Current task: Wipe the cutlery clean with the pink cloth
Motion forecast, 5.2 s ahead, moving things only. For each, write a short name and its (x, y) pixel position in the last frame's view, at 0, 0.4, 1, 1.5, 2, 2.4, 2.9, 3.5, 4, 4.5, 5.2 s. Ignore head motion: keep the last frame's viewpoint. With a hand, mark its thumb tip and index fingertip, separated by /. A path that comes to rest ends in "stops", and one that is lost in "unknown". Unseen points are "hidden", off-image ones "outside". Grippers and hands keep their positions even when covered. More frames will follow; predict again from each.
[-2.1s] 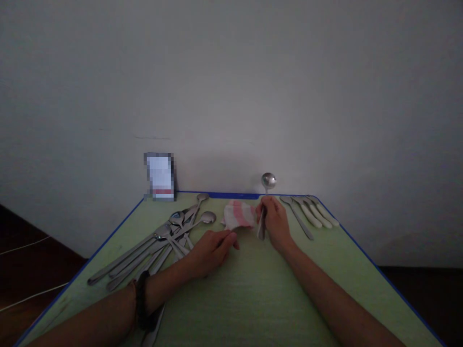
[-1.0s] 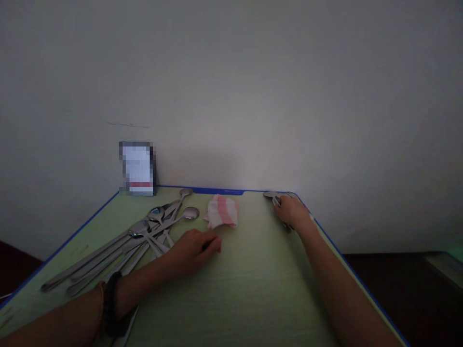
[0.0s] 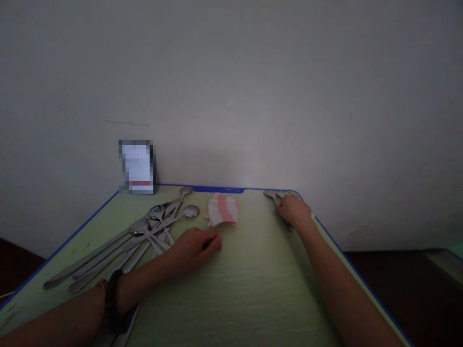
pink and white striped cloth: (223, 209) (223, 209) (223, 209) (223, 209) (223, 209) (223, 209) (216, 210) (198, 233) (214, 215) stops
round-bowled steel spoon: (174, 220) (174, 220) (174, 220) (174, 220) (174, 220) (174, 220) (174, 220) (174, 220) (174, 220) (179, 212) (179, 206)
left hand: (219, 240)/(214, 254) (220, 240)/(215, 252) (219, 241)/(213, 254) (220, 240)/(213, 254) (219, 241)/(213, 254) (218, 241)/(214, 249) (158, 233)/(140, 221) (151, 225)/(140, 219) (164, 209)/(167, 200) (176, 218)/(178, 210) (182, 211)/(179, 215)
right hand: (280, 205)/(283, 204) (282, 204)/(281, 203) (280, 205)/(281, 205) (281, 204)/(282, 203) (280, 202)/(285, 202) (237, 203)/(238, 199) (215, 225)/(217, 224) (193, 259)/(199, 248) (212, 231)/(215, 227) stops

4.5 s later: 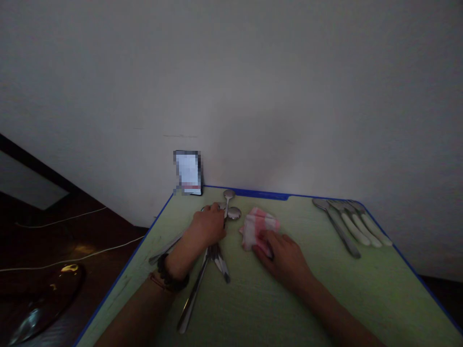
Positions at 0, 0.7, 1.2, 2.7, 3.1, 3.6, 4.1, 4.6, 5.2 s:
pink and white striped cloth: (259, 228) (260, 230) (261, 226) (289, 212) (300, 209) (302, 215) (291, 224) (307, 220) (293, 212)
round-bowled steel spoon: (224, 219) (225, 218) (222, 211) (261, 232) (266, 233) (270, 237) (272, 249) (274, 242) (257, 227)
left hand: (223, 228)/(224, 218) (229, 225)/(226, 228) (233, 212)/(228, 221) (268, 235)/(270, 234) (270, 238)/(274, 234) (279, 245)/(274, 249) (284, 257)/(283, 262) (280, 255)/(283, 256) (266, 235)/(264, 240)
right hand: (257, 245)/(259, 240) (257, 247)/(259, 239) (258, 241)/(260, 238) (296, 213)/(291, 211) (303, 213)/(302, 205) (318, 213)/(307, 207) (291, 225)/(289, 216) (301, 218)/(300, 210) (298, 221)/(293, 211)

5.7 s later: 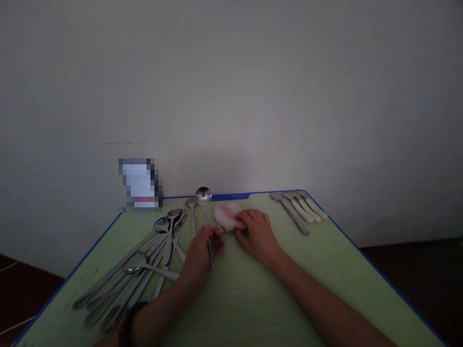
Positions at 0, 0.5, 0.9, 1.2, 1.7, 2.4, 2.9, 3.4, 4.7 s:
pink and white striped cloth: (229, 217) (229, 218) (240, 214) (233, 222) (232, 223) (232, 226) (235, 223) hidden (252, 214)
round-bowled steel spoon: (208, 229) (210, 231) (211, 230) (213, 230) (215, 230) (215, 230) (221, 230) (232, 236) (238, 237)
left hand: (213, 222)/(216, 233) (210, 224)/(221, 222) (213, 224)/(221, 222) (216, 223)/(224, 221) (220, 224)/(222, 221) (221, 225)/(224, 220) (225, 229)/(229, 226) (235, 241)/(239, 253) (237, 244)/(243, 249)
right hand: (237, 228)/(235, 219) (237, 231)/(231, 218) (254, 207)/(252, 204) (246, 223)/(235, 211) (241, 230)/(230, 215) (234, 232)/(234, 227) (241, 222)/(245, 214) unknown

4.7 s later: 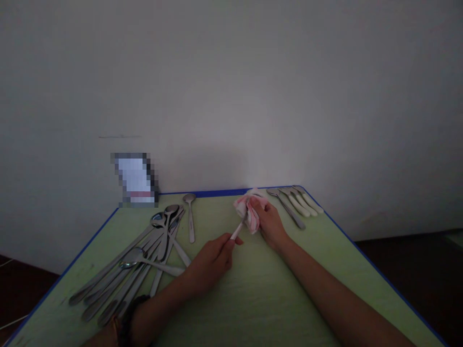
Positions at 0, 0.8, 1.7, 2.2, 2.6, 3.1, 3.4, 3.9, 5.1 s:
left hand: (235, 239)/(241, 243) (235, 243)/(242, 244) (236, 242)/(243, 247) (236, 246)/(244, 248) (234, 247)/(243, 247) (232, 239)/(240, 239) (234, 242)/(243, 242) (234, 247)/(242, 246) (231, 251)/(242, 249)
right hand: (252, 199)/(247, 201) (247, 204)/(243, 204) (244, 202)/(240, 211) (253, 197)/(252, 195) (243, 201)/(239, 209) (249, 200)/(246, 197) (248, 201)/(244, 200) (253, 198)/(252, 195) (246, 207)/(246, 201)

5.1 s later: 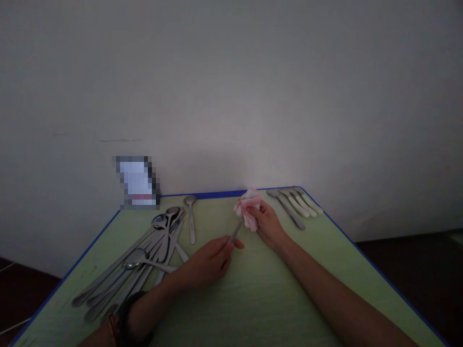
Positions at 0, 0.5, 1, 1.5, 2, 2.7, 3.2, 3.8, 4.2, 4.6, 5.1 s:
left hand: (231, 251)/(242, 249) (232, 248)/(242, 249) (233, 246)/(242, 249) (232, 246)/(241, 249) (234, 244)/(241, 249) (230, 251)/(241, 249) (234, 243)/(243, 249) (234, 245)/(234, 258) (236, 240)/(231, 256) (238, 242)/(230, 258) (238, 244)/(230, 258)
right hand: (246, 207)/(245, 202) (246, 207)/(244, 204) (246, 202)/(243, 207) (244, 204)/(241, 209) (244, 204)/(240, 209) (243, 203)/(239, 210) (249, 201)/(242, 211) (252, 197)/(245, 200) (243, 201)/(238, 209) stops

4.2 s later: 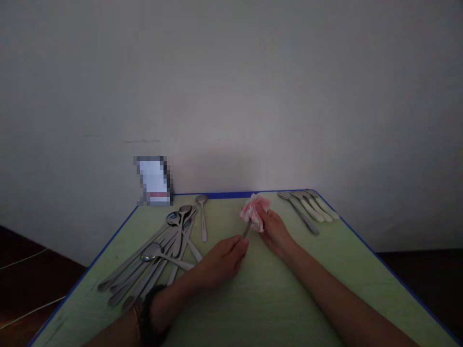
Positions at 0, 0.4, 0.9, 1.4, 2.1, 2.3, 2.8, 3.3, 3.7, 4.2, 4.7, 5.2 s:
pink and white striped cloth: (255, 210) (253, 211) (253, 212) (253, 212) (256, 211) (262, 206) (256, 209) (286, 244) (291, 241) (272, 225) (281, 178) (239, 219)
round-bowled steel spoon: (245, 234) (243, 236) (243, 237) (243, 238) (244, 237) (247, 234) (244, 233) (260, 258) (262, 254) (253, 237) (243, 184) (221, 209)
left hand: (248, 241)/(242, 256) (249, 243)/(241, 258) (250, 245)/(242, 259) (250, 246)/(241, 259) (248, 246)/(244, 260) (247, 243)/(251, 258) (244, 242)/(249, 257) (254, 263)/(254, 280) (253, 259)/(252, 274) (244, 246)/(248, 245) (232, 191)/(229, 206) (218, 205)/(206, 223)
right hand: (256, 203)/(250, 210) (254, 204)/(249, 210) (254, 204)/(249, 211) (254, 204)/(248, 211) (257, 208)/(253, 205) (261, 201)/(258, 202) (259, 202)/(251, 210) (284, 245)/(282, 246) (296, 246)/(289, 249) (278, 226)/(268, 230) (279, 180)/(265, 183) (244, 224)/(240, 228)

